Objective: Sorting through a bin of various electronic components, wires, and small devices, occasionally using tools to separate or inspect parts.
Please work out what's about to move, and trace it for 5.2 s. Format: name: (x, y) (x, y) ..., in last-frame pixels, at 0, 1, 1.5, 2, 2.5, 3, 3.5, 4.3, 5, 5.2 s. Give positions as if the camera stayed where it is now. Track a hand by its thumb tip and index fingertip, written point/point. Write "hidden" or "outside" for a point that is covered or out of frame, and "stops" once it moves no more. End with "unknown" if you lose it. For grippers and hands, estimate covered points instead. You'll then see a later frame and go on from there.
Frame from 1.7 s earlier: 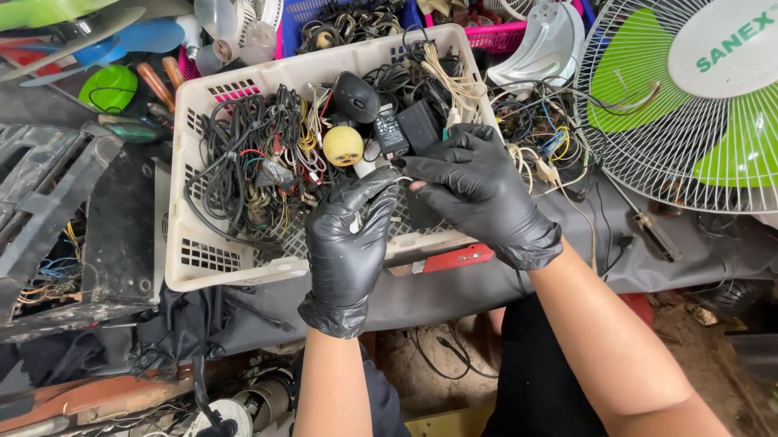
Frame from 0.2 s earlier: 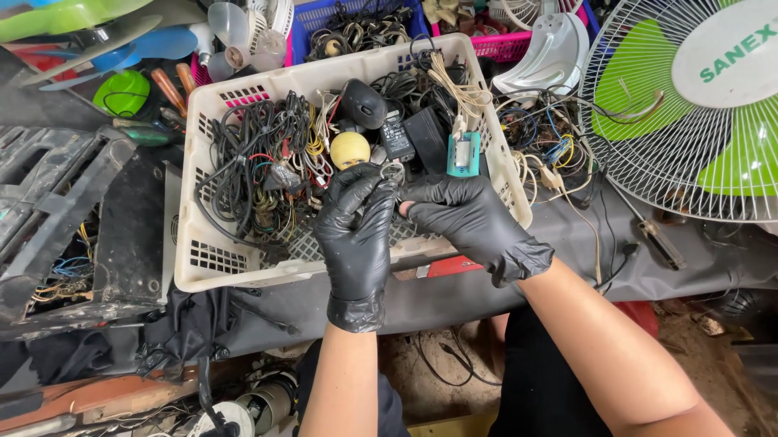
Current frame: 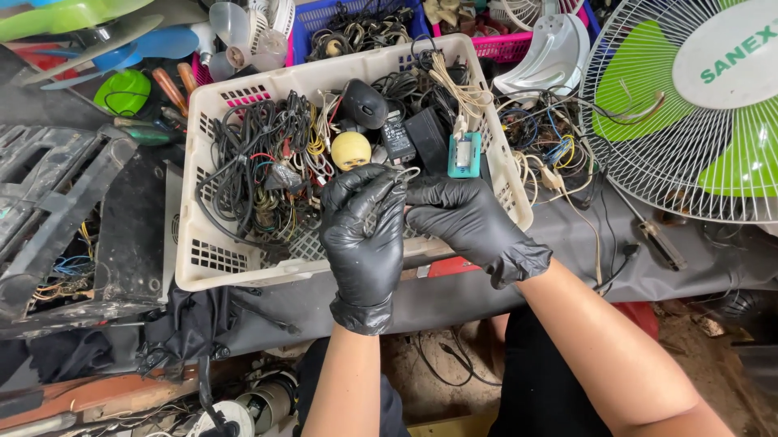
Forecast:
thin white cable: (399, 182) (406, 226) (408, 224) (409, 195) (379, 193) (411, 218) (420, 214) (424, 231) (422, 192) (424, 194)
left hand: (409, 188)/(396, 176) (406, 214)/(404, 198) (399, 205)/(399, 199) (416, 203)/(422, 200) (383, 188)/(369, 175) (420, 217)/(416, 206) (423, 223)/(424, 209) (431, 228)/(431, 216) (423, 204)/(412, 190) (428, 210)/(416, 193)
right hand: (405, 216)/(405, 199) (434, 248)/(429, 255) (431, 244)/(429, 251) (431, 221)/(417, 207) (416, 209)/(406, 196) (415, 207)/(414, 179) (434, 193)/(432, 184) (423, 210)/(428, 203) (438, 175)/(441, 179) (442, 186)/(440, 187)

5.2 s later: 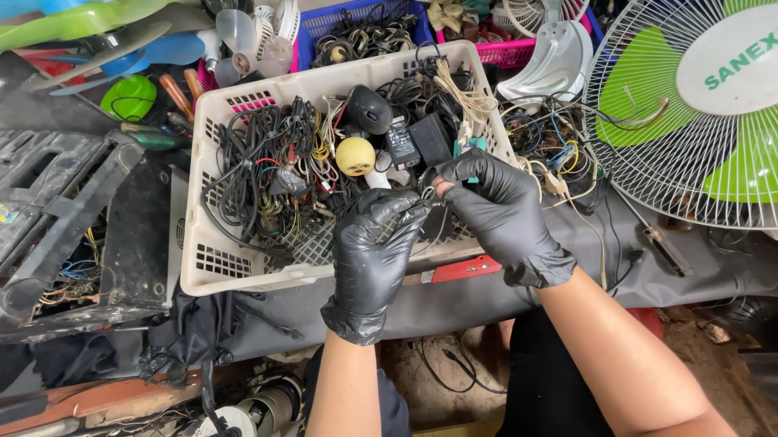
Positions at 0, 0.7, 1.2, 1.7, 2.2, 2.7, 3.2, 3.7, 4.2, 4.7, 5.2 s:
thin white cable: (427, 198) (425, 209) (420, 202) (393, 205) (403, 200) (412, 201) (382, 201) (396, 197) (405, 195) (360, 196) (397, 198)
left hand: (430, 213)/(418, 197) (430, 217)/(420, 206) (424, 210)/(415, 197) (398, 194)/(399, 183) (406, 198)/(404, 189) (421, 205)/(419, 202) (384, 197)/(384, 187) (404, 208)/(396, 193) (412, 212)/(410, 201) (361, 203)/(360, 189) (391, 215)/(391, 200)
right hand: (444, 190)/(443, 191) (430, 189)/(428, 190) (437, 189)/(432, 182) (412, 229)/(409, 212) (418, 234)/(415, 216) (423, 222)/(423, 212) (411, 240)/(413, 225) (425, 192)/(429, 191) (422, 199)/(418, 198) (418, 195)/(422, 199) (414, 220)/(414, 221)

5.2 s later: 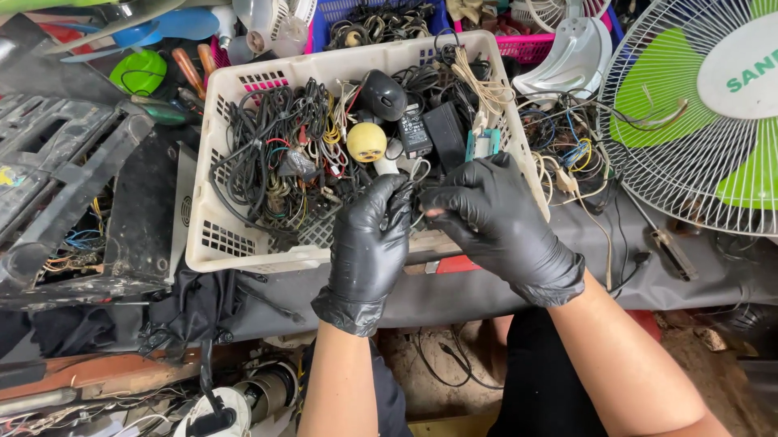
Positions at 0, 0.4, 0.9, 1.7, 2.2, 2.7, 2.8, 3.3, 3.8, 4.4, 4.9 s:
thin white cable: (415, 185) (423, 190) (429, 204) (416, 197) (416, 193) (416, 185) (417, 186) (420, 192) (420, 204) (422, 218) (423, 212)
left hand: (407, 202)/(408, 187) (420, 203)/(431, 208) (422, 209)/(435, 209) (407, 225)/(408, 206) (413, 211)/(410, 196) (413, 209)/(410, 192) (417, 211)/(416, 195) (415, 214)/(414, 199) (416, 220)/(423, 208) (416, 219)/(422, 217) (420, 225)/(423, 211)
right hand: (432, 207)/(432, 208) (432, 194)/(435, 171) (444, 206)/(439, 192) (437, 189)/(440, 169) (438, 193)/(439, 182) (437, 196)/(432, 183) (425, 190)/(430, 180) (432, 192)/(435, 174) (424, 205)/(426, 182) (440, 220)/(432, 205) (445, 216)/(432, 202)

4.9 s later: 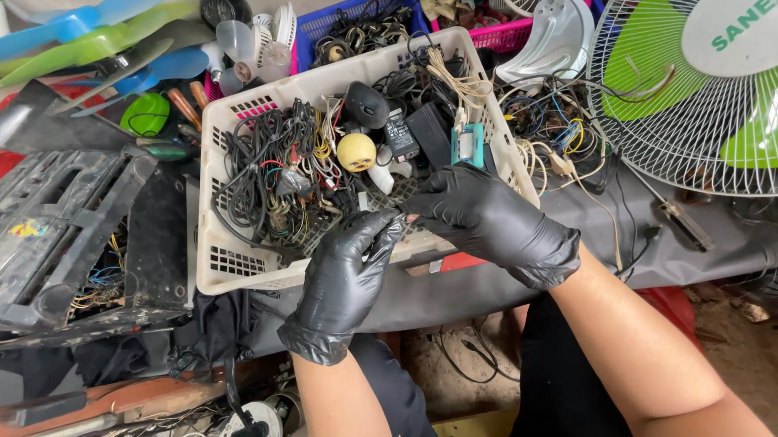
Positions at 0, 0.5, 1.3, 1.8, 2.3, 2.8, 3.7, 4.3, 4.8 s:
thin white cable: (400, 217) (391, 220) (394, 224) (337, 198) (320, 186) (324, 185) (359, 162) (373, 162) (392, 169)
white tape roll: (362, 203) (362, 203) (362, 203) (362, 203) (350, 229) (347, 215) (389, 165) (394, 152) (396, 148)
left hand: (398, 230)/(401, 216) (393, 225)/(393, 212) (390, 234)/(396, 221) (330, 212)/(329, 203) (321, 199)/(314, 190) (324, 198)/(317, 188) (365, 178)/(352, 166) (385, 176)/(368, 170) (403, 174)/(389, 179)
right hand: (423, 219)/(408, 206) (420, 218)/(409, 204) (420, 218)/(409, 206) (396, 193)/(377, 174) (349, 225)/(334, 222) (372, 245)/(347, 241) (412, 189)/(416, 189) (411, 173)/(415, 182) (413, 167)/(418, 182)

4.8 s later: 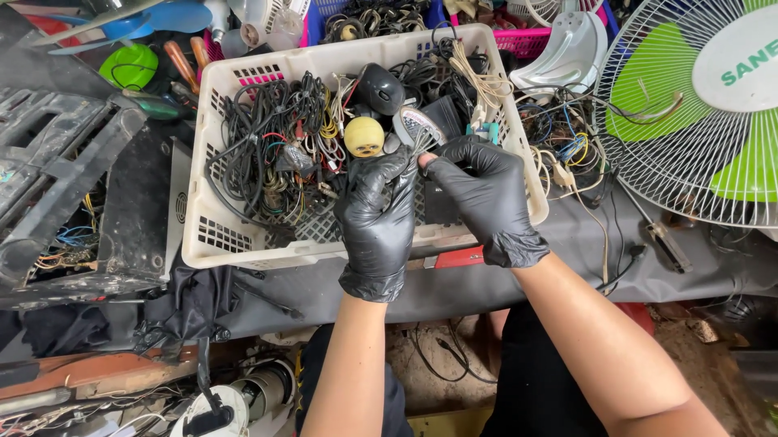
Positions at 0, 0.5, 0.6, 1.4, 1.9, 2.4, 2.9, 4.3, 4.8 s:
thin white cable: (413, 152) (424, 148) (425, 148) (422, 151) (427, 146) (427, 148) (412, 153) (398, 179) (383, 143)
white tape roll: (419, 131) (414, 132) (410, 133) (413, 132) (420, 125) (419, 129) (413, 139) (435, 186) (411, 168)
left hand: (426, 159)/(413, 162) (425, 172)/(417, 166) (423, 174)/(416, 167) (441, 182)/(414, 176) (421, 174)/(411, 164) (421, 167)/(404, 151) (400, 170)/(382, 164) (395, 176)/(374, 184) (368, 158)/(357, 193)
right hand: (435, 153)/(436, 170) (429, 160)/(435, 180) (430, 163)/(430, 179) (423, 160)/(432, 188) (433, 149)/(431, 180) (426, 156)/(435, 186) (432, 164)/(438, 157) (426, 172)/(430, 165) (433, 203)/(439, 204)

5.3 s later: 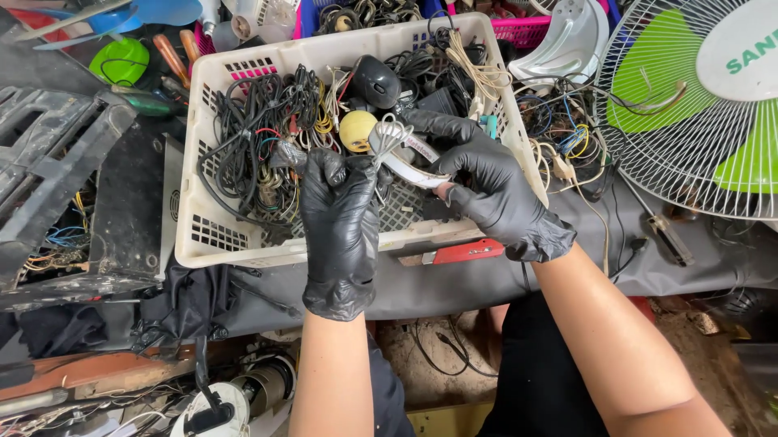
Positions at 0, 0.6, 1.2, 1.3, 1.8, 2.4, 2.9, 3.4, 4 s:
thin white cable: (385, 143) (434, 177) (401, 167) (395, 164) (396, 140) (413, 161) (398, 198) (387, 272) (393, 258)
white tape roll: (412, 159) (399, 143) (403, 132) (413, 140) (433, 172) (451, 180) (453, 188) (404, 213) (389, 199)
left hand: (371, 163)/(343, 180) (419, 183)/(397, 185) (416, 167)/(399, 190) (393, 155)/(398, 184) (383, 163)/(358, 194) (415, 189)/(400, 167) (403, 211)/(415, 208) (379, 283)/(387, 276) (390, 268)/(393, 259)
right hand: (438, 193)/(436, 187) (436, 159)/(434, 138) (413, 166)/(422, 152) (419, 169)/(435, 155) (424, 167)/(418, 158) (452, 152)/(435, 153) (448, 145)/(429, 130) (395, 187)/(382, 172) (392, 171)/(369, 153)

